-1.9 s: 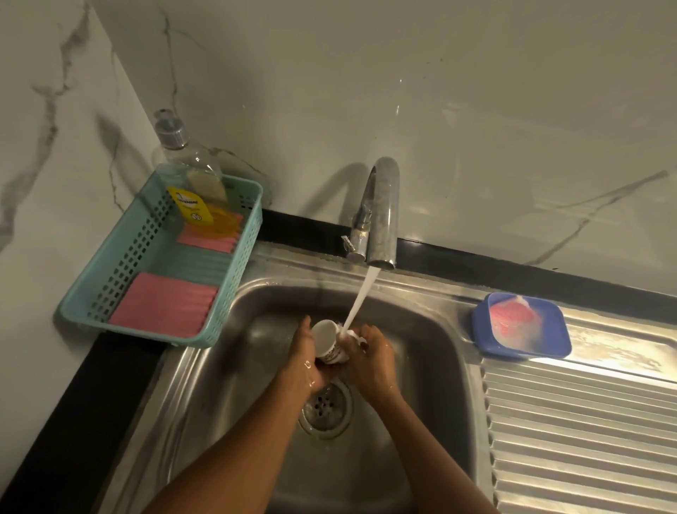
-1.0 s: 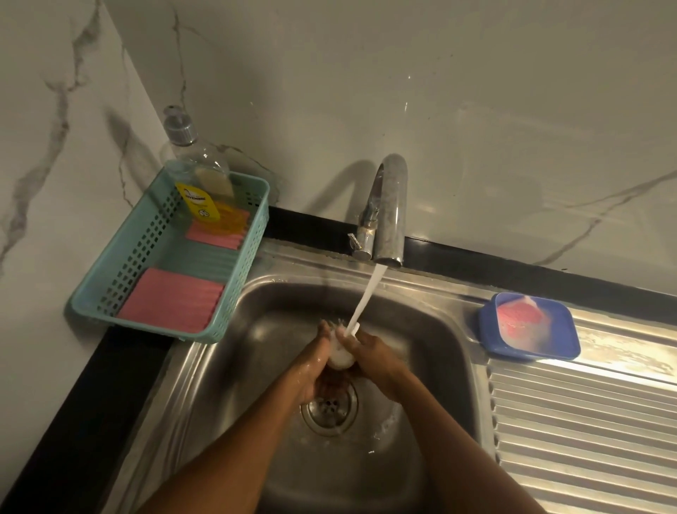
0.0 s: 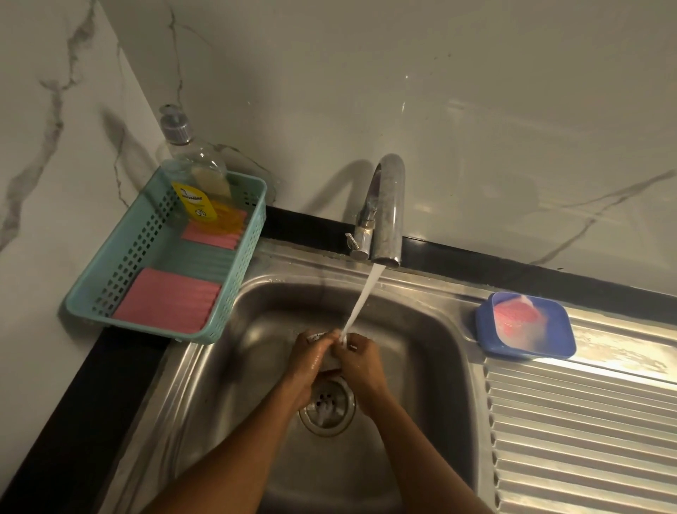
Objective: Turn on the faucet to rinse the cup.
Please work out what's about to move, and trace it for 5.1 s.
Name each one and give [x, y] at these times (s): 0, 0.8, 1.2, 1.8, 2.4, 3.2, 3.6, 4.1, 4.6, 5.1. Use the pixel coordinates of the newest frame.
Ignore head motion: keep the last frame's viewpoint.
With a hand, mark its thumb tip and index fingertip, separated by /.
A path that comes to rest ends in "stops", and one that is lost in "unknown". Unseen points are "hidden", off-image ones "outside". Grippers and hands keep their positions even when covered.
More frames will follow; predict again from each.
white cup with dark patterned rim: [329, 344] [338, 341] [342, 337] [331, 345] [332, 332] [332, 322] [346, 324] [340, 331] [361, 339] [351, 341]
left hand: [337, 332]/[341, 337] [322, 315]/[334, 318] [309, 326]/[329, 334] [326, 321]/[339, 327] [328, 317]/[345, 329] [321, 303]/[336, 315] [340, 298]/[349, 307] [336, 309]/[348, 316] [364, 309]/[356, 328] [350, 308]/[359, 317]
right hand: [335, 340]/[329, 346] [321, 350]/[340, 325] [319, 346]/[338, 326] [340, 320]/[332, 336] [331, 344]/[324, 335] [331, 331]/[317, 335] [348, 318]/[331, 321] [343, 334]/[332, 340] [354, 349]/[340, 348] [362, 319]/[355, 320]

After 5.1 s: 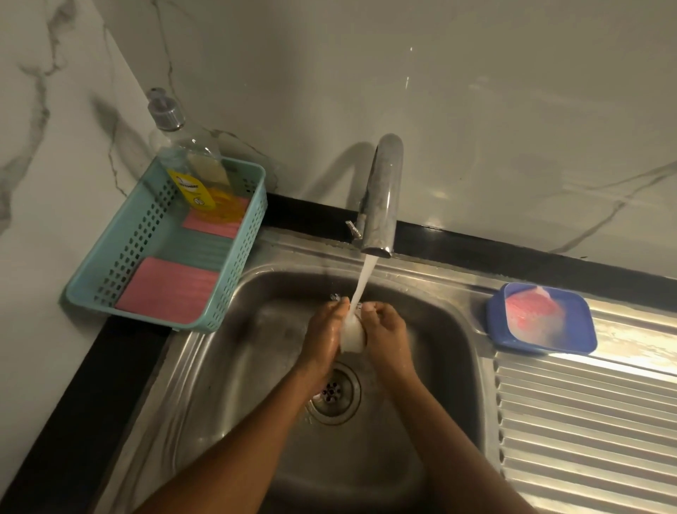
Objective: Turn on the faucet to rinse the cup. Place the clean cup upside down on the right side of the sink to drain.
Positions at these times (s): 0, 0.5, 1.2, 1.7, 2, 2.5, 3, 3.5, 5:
white cup with dark patterned rim: [352, 332] [363, 331] [350, 319] [359, 328] [354, 343] [381, 329] [392, 364] [370, 452] [351, 417]
left hand: [351, 299]/[362, 307] [362, 300]/[367, 305] [347, 313]/[349, 311] [351, 301]/[360, 311] [364, 306]/[369, 313] [355, 273]/[349, 240] [335, 293]/[339, 296] [388, 406]/[394, 431] [368, 432]/[378, 420]
right hand: [364, 310]/[357, 311] [362, 310]/[344, 318] [370, 299]/[339, 319] [372, 322]/[358, 320] [366, 313]/[345, 318] [350, 338]/[401, 303] [364, 361]/[409, 362] [341, 436]/[369, 400] [337, 440]/[341, 420]

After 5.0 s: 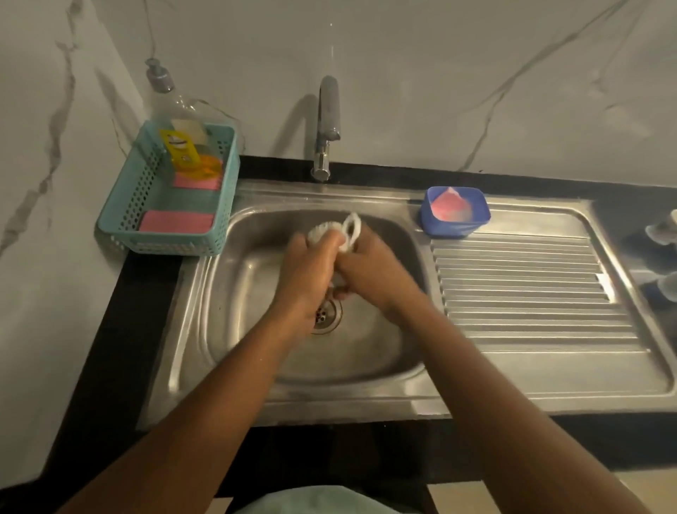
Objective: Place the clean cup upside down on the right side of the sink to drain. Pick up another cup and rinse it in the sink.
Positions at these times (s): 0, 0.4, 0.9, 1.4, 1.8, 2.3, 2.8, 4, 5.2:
white cup with dark patterned rim: [334, 238] [337, 328] [471, 278] [594, 248] [582, 237] [587, 233] [575, 242] [567, 249] [567, 249]
white cup with blue flowers: [669, 286] [669, 286] [669, 286] [669, 286] [669, 286] [669, 286] [669, 286] [666, 284] [483, 303]
left hand: [346, 238]/[352, 242] [343, 310]/[354, 325] [481, 280]/[471, 262] [593, 246]/[593, 250] [567, 234]/[564, 233] [565, 236]/[561, 239] [553, 239]/[552, 239] [666, 280]/[671, 260] [510, 332]/[503, 317]
right hand: [328, 250]/[329, 247] [324, 314]/[322, 324] [474, 298]/[468, 275] [593, 259]/[601, 239] [582, 250]/[573, 219] [596, 220]/[581, 221] [586, 242]/[571, 227] [670, 256]/outside [522, 322]/[543, 290]

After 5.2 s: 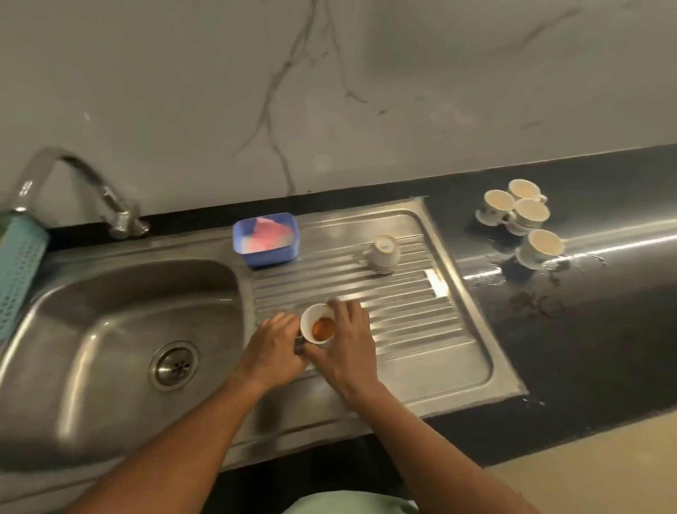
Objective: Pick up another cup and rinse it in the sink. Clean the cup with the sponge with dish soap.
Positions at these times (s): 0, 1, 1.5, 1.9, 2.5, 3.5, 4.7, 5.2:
white cup with blue flowers: [319, 324] [127, 287] [132, 288] [135, 289] [159, 306] [129, 349] [149, 330] [138, 336]
thin pink sponge: [269, 233] [269, 233] [269, 233] [269, 233] [269, 233] [269, 233] [254, 233] [248, 188]
left hand: [308, 356]/[302, 342] [100, 222]/[106, 227] [100, 225]/[108, 230] [97, 223]/[106, 225] [88, 258]/[97, 247] [111, 334]/[106, 336] [131, 315]/[132, 323] [121, 323]/[122, 329]
right hand: [301, 346]/[326, 308] [81, 301]/[113, 274] [83, 299]/[115, 274] [90, 301]/[119, 273] [118, 324]/[140, 288] [117, 316]/[123, 354] [253, 217]/[247, 216] [247, 167]/[239, 169]

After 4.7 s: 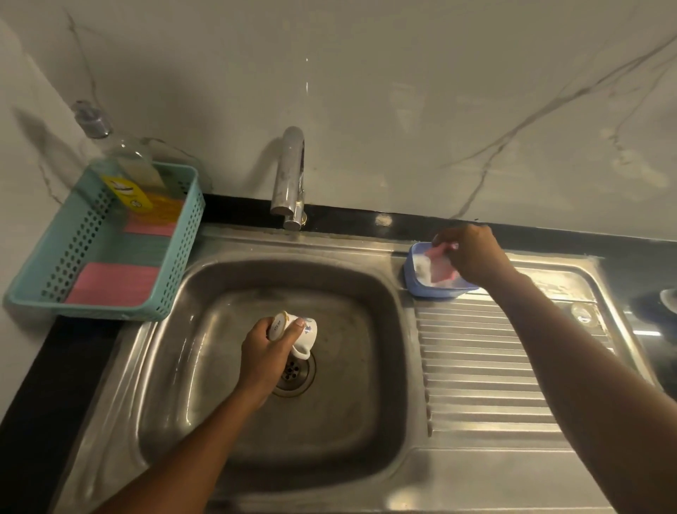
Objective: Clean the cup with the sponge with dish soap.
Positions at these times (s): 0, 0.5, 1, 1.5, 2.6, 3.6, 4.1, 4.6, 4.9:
white cup with blue flowers: [295, 334] [285, 339] [283, 343] [280, 343] [279, 334] [259, 346] [271, 351] [285, 361] [285, 344]
thin pink sponge: [440, 262] [481, 222] [440, 266] [463, 254] [374, 305] [312, 369] [314, 358] hidden hidden
left hand: [297, 321]/[292, 328] [288, 328]/[283, 333] [285, 330]/[281, 336] [281, 330]/[280, 336] [275, 322]/[280, 328] [252, 334]/[260, 338] [264, 334]/[277, 337] [291, 335]/[299, 359] [285, 315]/[305, 311]
right hand: [454, 248]/[442, 243] [503, 203]/[488, 202] [450, 264]/[443, 261] [453, 249]/[461, 245] [383, 305]/[377, 295] [300, 371]/[301, 360] [322, 354]/[320, 353] [279, 374]/[271, 377] [275, 363]/[258, 344]

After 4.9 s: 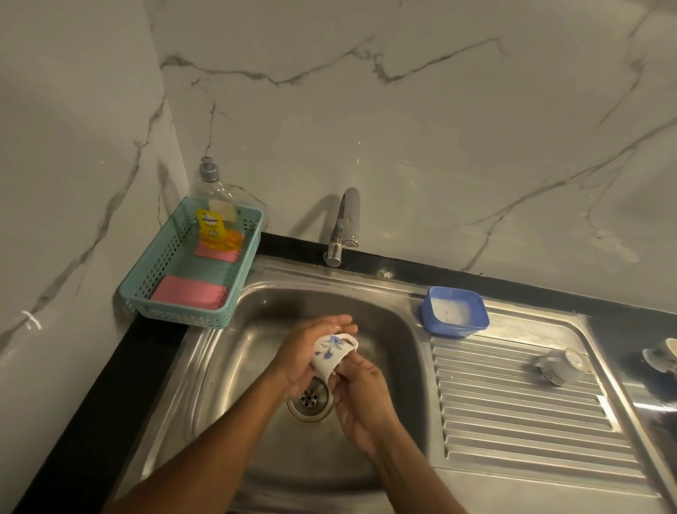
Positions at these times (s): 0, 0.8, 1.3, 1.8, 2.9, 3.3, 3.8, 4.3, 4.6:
white cup with blue flowers: [332, 353] [342, 369] [347, 366] [344, 360] [333, 362] [325, 367] [322, 366] [333, 360] [334, 360]
thin pink sponge: hidden hidden hidden hidden [375, 346] [335, 348] [328, 346] [345, 339] [352, 349]
left hand: [335, 328]/[349, 327] [341, 346]/[349, 360] [349, 335]/[353, 350] [342, 336]/[352, 347] [336, 319]/[339, 344] [323, 326]/[347, 347] [318, 344]/[335, 350] [332, 339]/[346, 344] [308, 320]/[330, 339]
right hand: [325, 367]/[313, 348] [346, 376]/[332, 370] [345, 373]/[332, 372] [348, 371]/[334, 358] [402, 338]/[391, 332] [333, 357]/[338, 368] [332, 352]/[327, 329] [344, 337]/[325, 345] [354, 340]/[332, 351]

